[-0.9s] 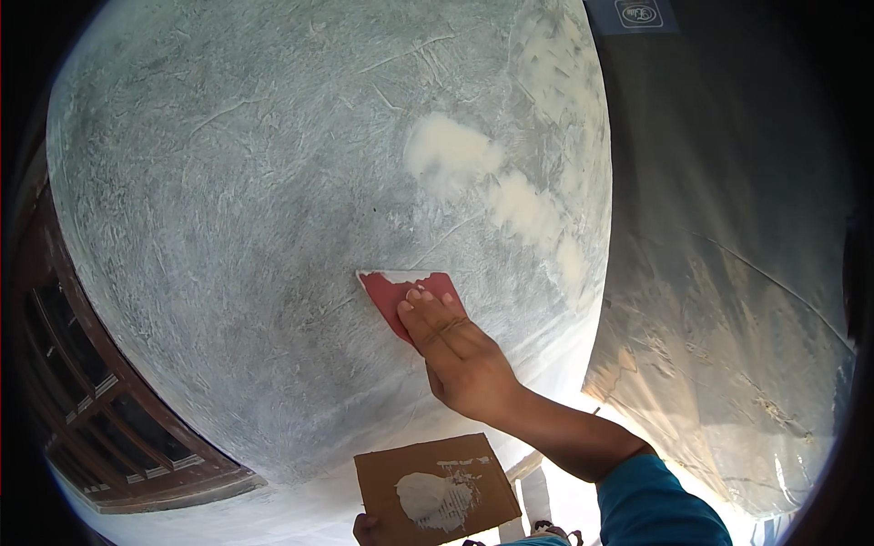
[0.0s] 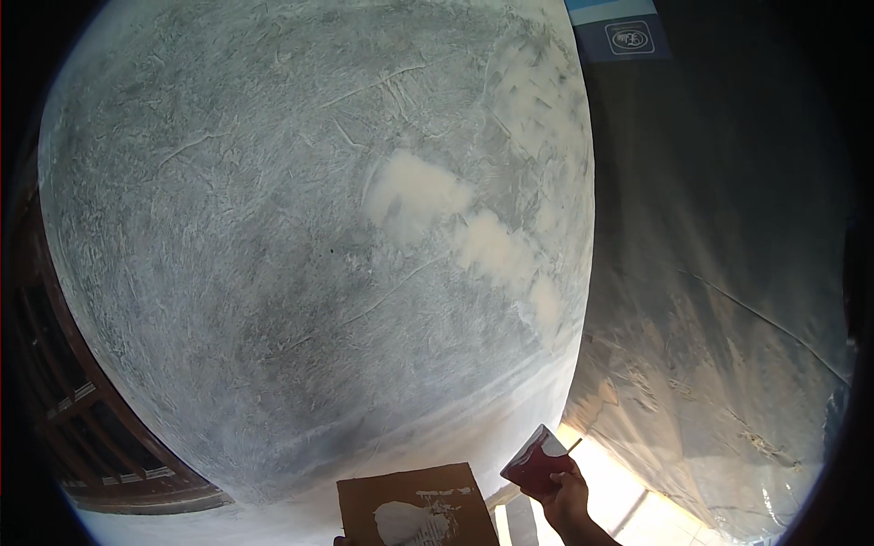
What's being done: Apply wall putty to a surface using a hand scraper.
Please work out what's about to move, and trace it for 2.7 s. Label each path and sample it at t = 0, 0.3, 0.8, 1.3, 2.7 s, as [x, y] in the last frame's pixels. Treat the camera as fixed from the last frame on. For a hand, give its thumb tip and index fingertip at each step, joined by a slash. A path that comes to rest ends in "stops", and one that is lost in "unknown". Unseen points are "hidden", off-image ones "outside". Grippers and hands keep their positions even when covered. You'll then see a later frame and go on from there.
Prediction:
red plastic putty scraper: [538, 461] [556, 445] [608, 448] [628, 405] [574, 451]
brown cardboard palette with putty: [417, 513] [441, 500] [493, 499] [527, 456] [538, 456]
left hand: [341, 539]/[366, 520] [360, 531]/[386, 508] [417, 535]/[439, 505] [458, 500]/[484, 462] [476, 490]/[504, 454]
right hand: [553, 477]/[552, 453] [574, 460]/[571, 438] [621, 454]/[620, 438] [650, 401]/[645, 392] [597, 443]/[592, 437]

